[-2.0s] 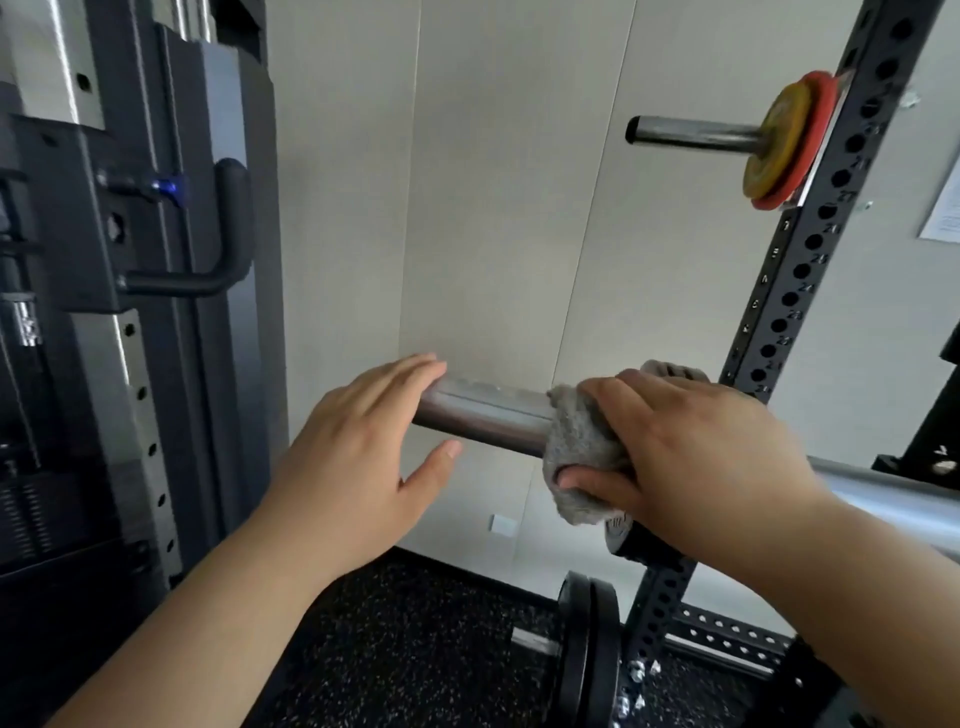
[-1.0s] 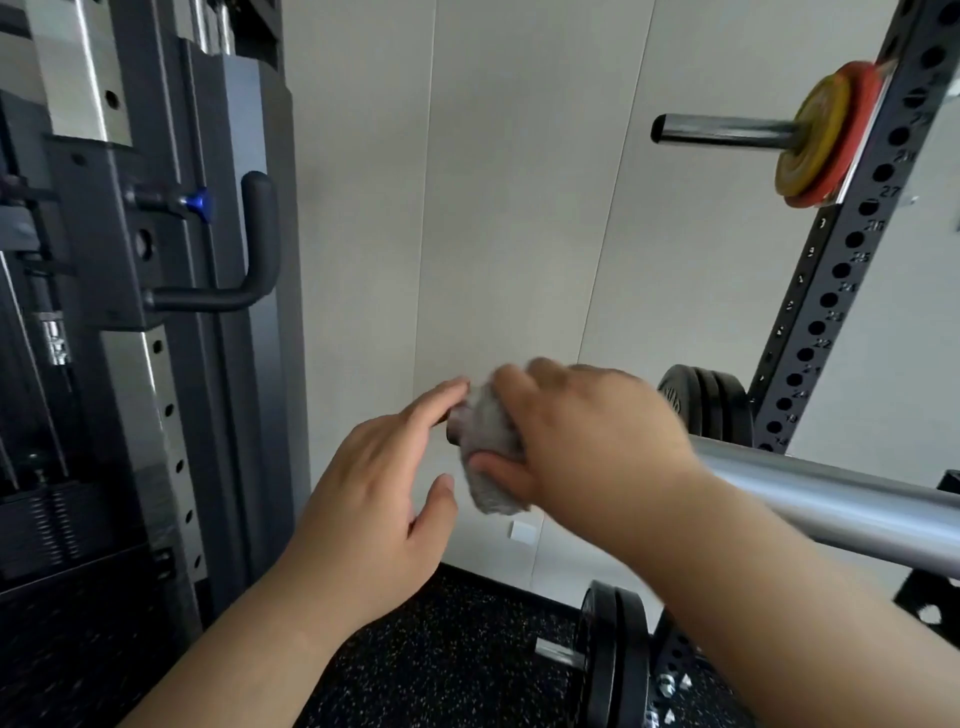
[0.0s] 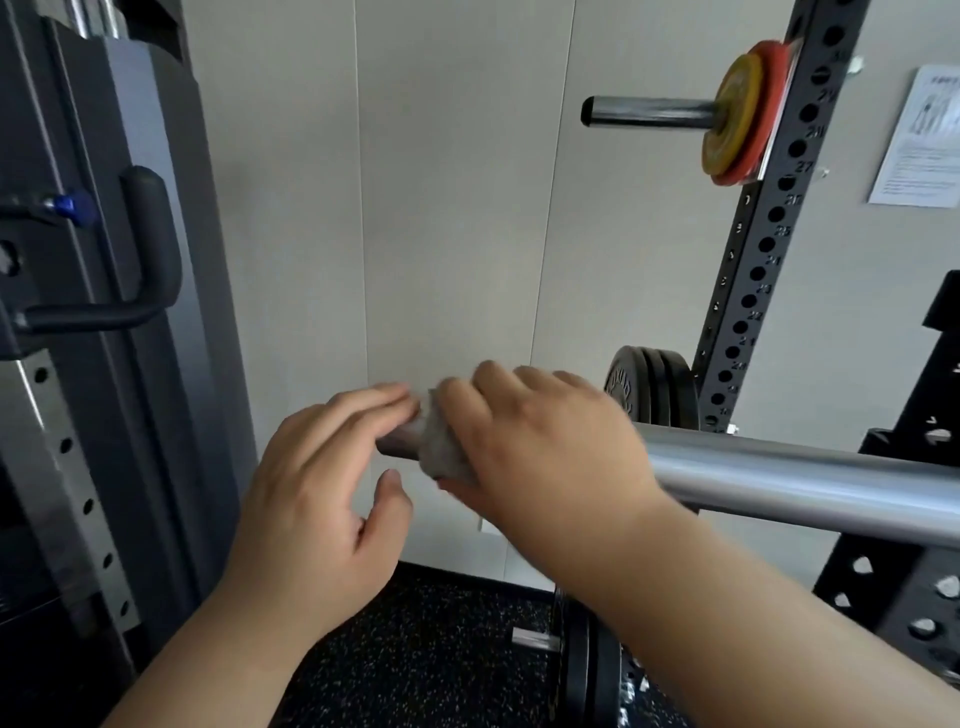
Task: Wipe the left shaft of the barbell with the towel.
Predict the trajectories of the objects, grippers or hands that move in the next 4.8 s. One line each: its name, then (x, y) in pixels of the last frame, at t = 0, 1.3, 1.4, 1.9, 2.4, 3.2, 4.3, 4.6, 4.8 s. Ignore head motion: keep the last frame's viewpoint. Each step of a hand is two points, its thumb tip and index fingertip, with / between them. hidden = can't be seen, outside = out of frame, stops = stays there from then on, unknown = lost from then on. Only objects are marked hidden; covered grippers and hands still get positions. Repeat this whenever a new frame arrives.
gray towel: (446, 438) (600, 482) (651, 481) (812, 515) (850, 507) (481, 478) (542, 479) (540, 468) (730, 496)
left hand: (385, 470)/(409, 408) (537, 463)/(530, 413) (550, 474)/(541, 414) (651, 493)/(616, 424) (616, 486)/(589, 417) (442, 494)/(422, 400) (392, 502)/(413, 381) (497, 496)/(499, 412) (523, 505)/(506, 416)
right hand: (446, 459)/(479, 432) (565, 469)/(632, 450) (623, 470)/(672, 447) (837, 463)/(842, 471) (884, 434)/(892, 482) (478, 446)/(534, 443) (486, 452)/(563, 422) (494, 481)/(561, 433) (693, 468)/(764, 460)

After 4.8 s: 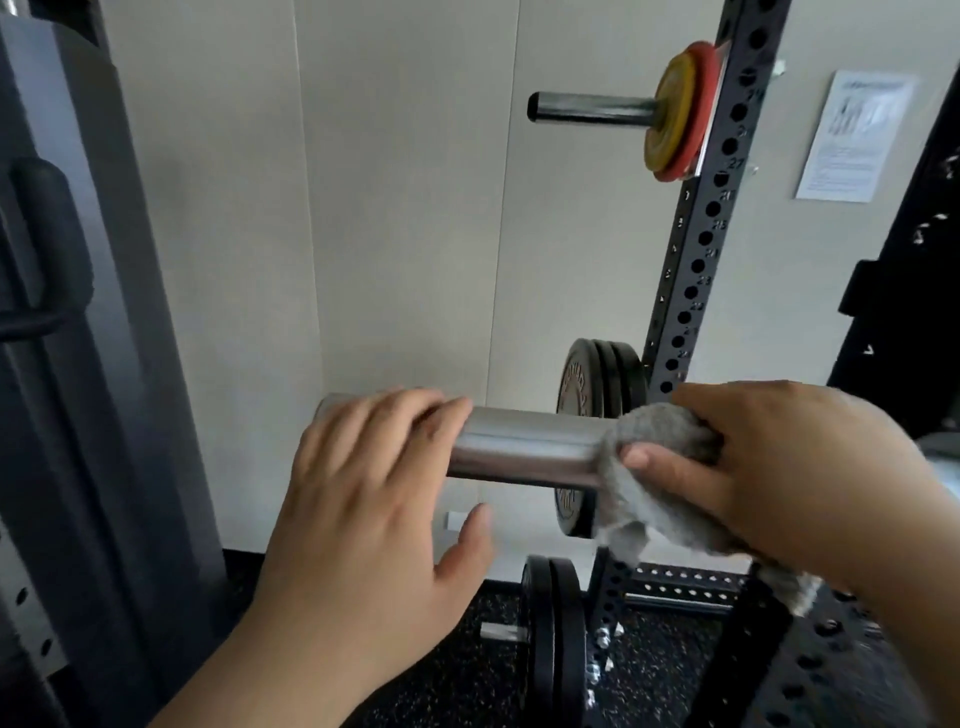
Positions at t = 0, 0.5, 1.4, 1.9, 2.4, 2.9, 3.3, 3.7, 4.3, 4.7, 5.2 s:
gray towel: (667, 483) (834, 466) outside outside outside outside outside outside outside outside outside
left hand: (471, 505)/(453, 415) (618, 496)/(589, 420) (728, 500)/(666, 441) outside/(927, 466) outside outside outside/(956, 447) outside/(957, 444) outside/(952, 439) outside/(950, 438) outside/(954, 445)
right hand: (630, 459)/(700, 447) (859, 418)/(853, 450) outside outside outside outside outside outside outside outside outside

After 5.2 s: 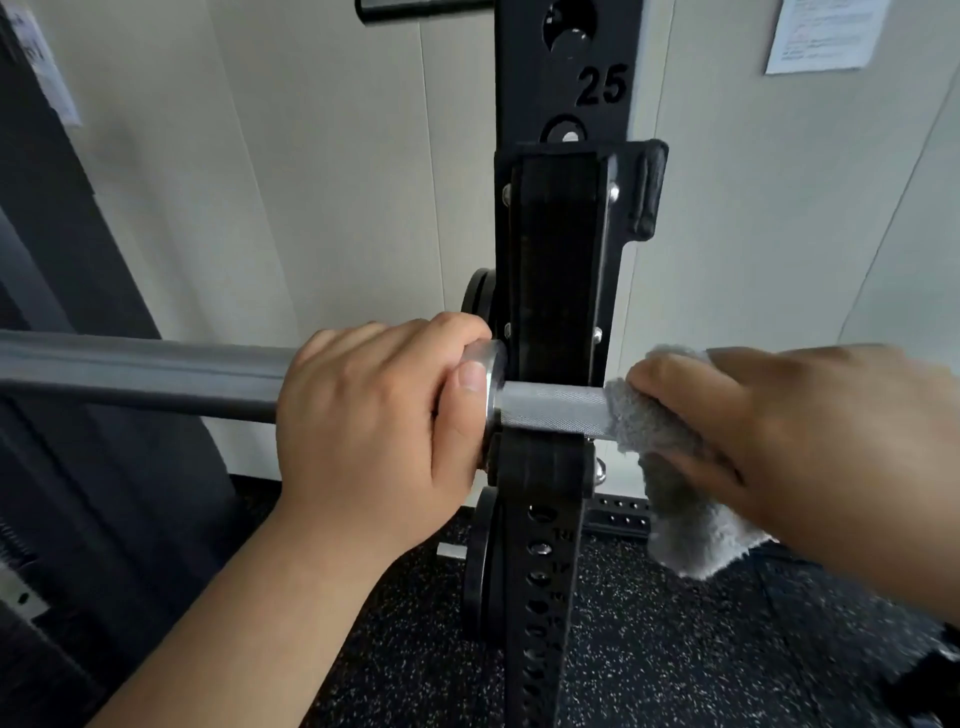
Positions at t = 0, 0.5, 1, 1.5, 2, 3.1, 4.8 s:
gray towel: (682, 473) (643, 498) (711, 502) (792, 514) (675, 537) (673, 473) (771, 490)
left hand: (459, 346)/(473, 348) (461, 338)/(472, 348) (460, 342)/(474, 351) (461, 338)/(472, 347) (460, 337)/(470, 351) (462, 341)/(472, 353) (511, 319)/(486, 378)
right hand: (662, 477)/(645, 399) (595, 420)/(516, 380) (664, 420)/(561, 375) (689, 445)/(616, 397) (599, 387)/(617, 396) (644, 419)/(577, 377) (694, 456)/(624, 438)

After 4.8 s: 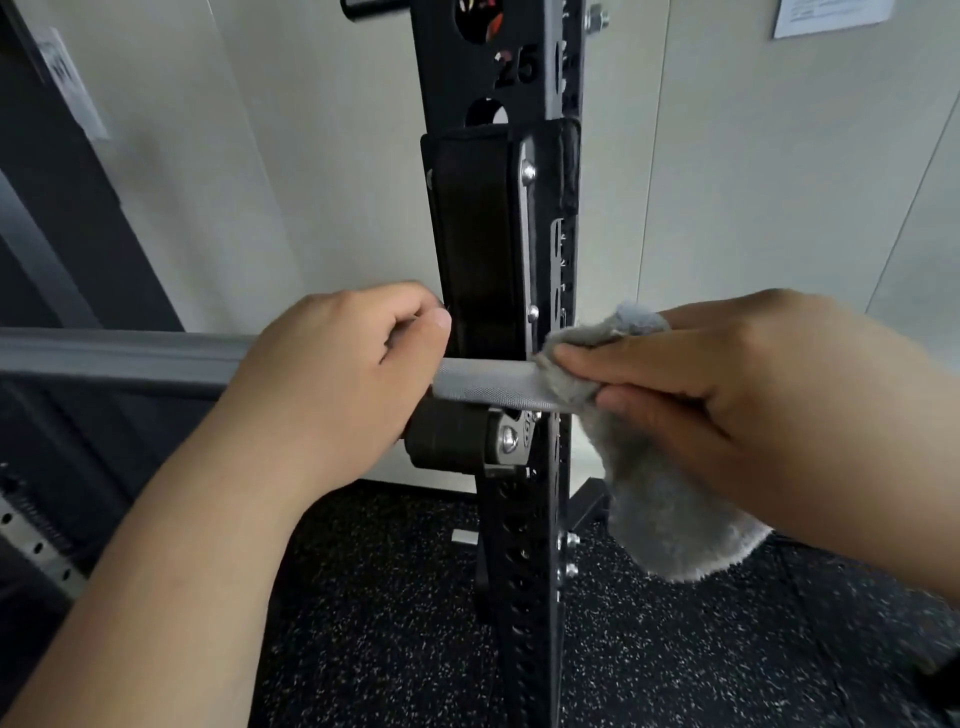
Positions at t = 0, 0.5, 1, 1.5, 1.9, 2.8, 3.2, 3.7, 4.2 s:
gray towel: (660, 450) (677, 449) (693, 448) hidden hidden hidden (684, 474) (686, 475) (643, 352)
left hand: (435, 298)/(423, 356) (434, 302)/(429, 338) (504, 386)/(518, 358) unknown

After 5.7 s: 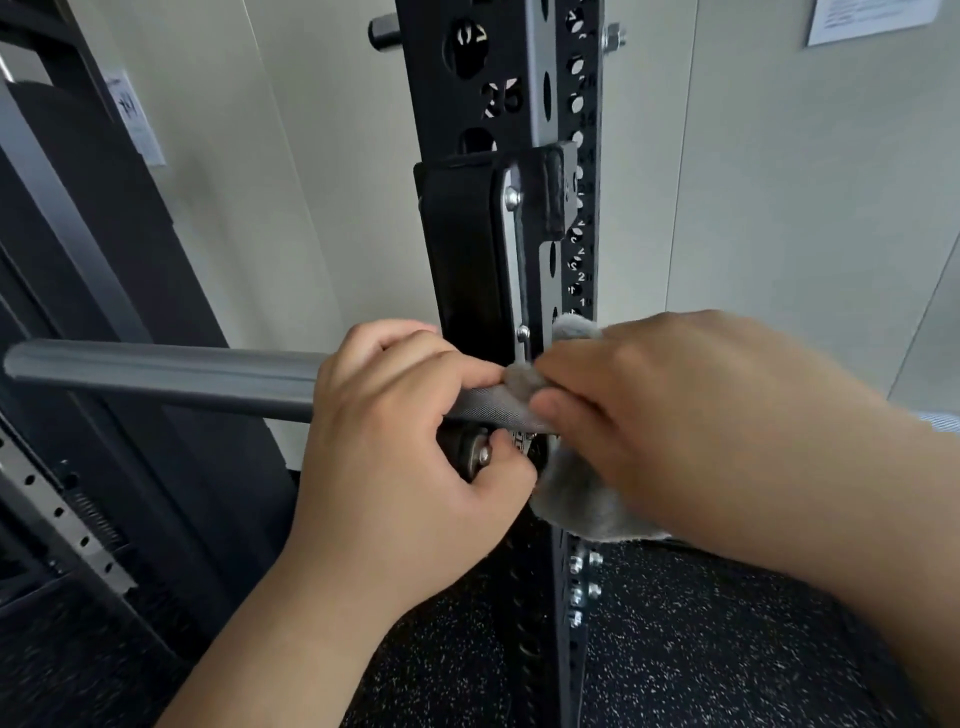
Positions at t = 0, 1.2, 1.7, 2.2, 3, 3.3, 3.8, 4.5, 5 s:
gray towel: (585, 458) (601, 502) (676, 482) (790, 524) (756, 512) (707, 494) (680, 494) (729, 512) (749, 546)
left hand: (496, 427)/(495, 386) (491, 425)/(494, 387) (501, 431)/(514, 383) (519, 437)/(531, 387) (537, 440)/(541, 383) (539, 442)/(543, 376) (547, 444)/(543, 377) (566, 434)/(554, 392) (522, 407)/(543, 407)
right hand: (527, 408)/(574, 405) (493, 370)/(546, 400) (637, 369)/(670, 421) (694, 421)/(676, 412) (677, 452)/(700, 444) (598, 450)/(622, 413) (604, 383)/(667, 414) (676, 393)/(735, 423) (593, 350)/(653, 410)

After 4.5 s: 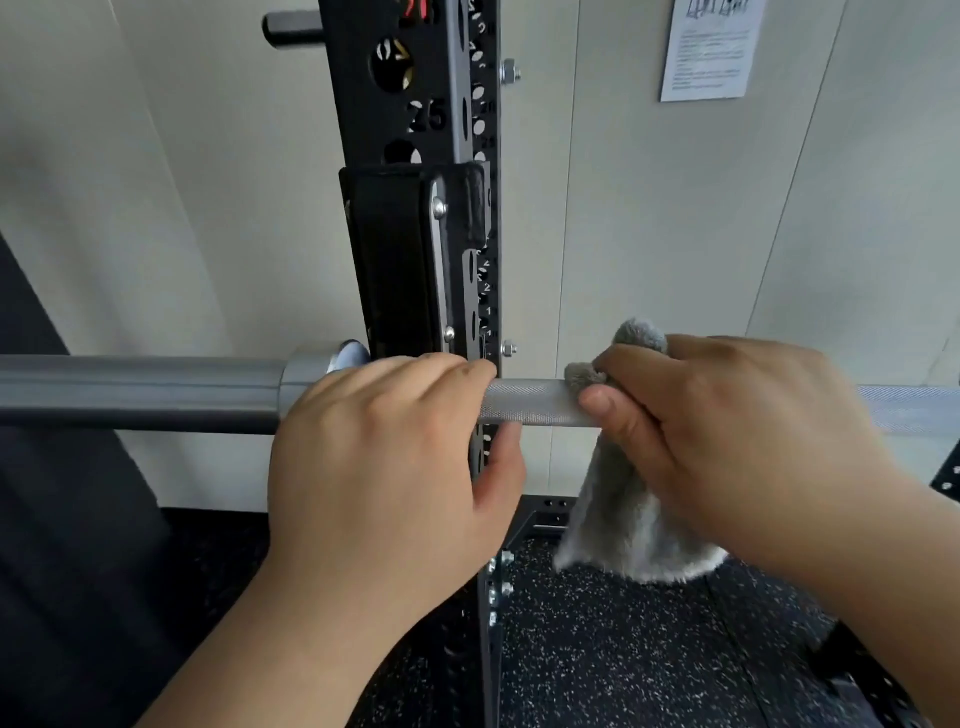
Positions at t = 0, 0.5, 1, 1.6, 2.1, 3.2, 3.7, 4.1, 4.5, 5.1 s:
gray towel: (630, 473) (646, 499) (689, 494) (567, 491) (587, 415) (561, 500) (644, 478) (630, 466) (639, 456) (747, 490)
left hand: (497, 420)/(482, 385) (457, 398)/(473, 398) (482, 408)/(480, 391) (517, 407)/(494, 404) (530, 394)/(512, 396) (536, 414)/(500, 409) (526, 424)/(506, 399) (536, 453)/(502, 379) (567, 414)/(515, 419) (566, 402)/(522, 400)
right hand: (588, 377)/(630, 402) (517, 344)/(566, 396) (593, 346)/(635, 404) (503, 358)/(549, 391) (568, 374)/(597, 396) (517, 386)/(544, 392) (650, 379)/(648, 397) (643, 392)/(634, 383) (654, 435)/(627, 369) (696, 398)/(677, 384)

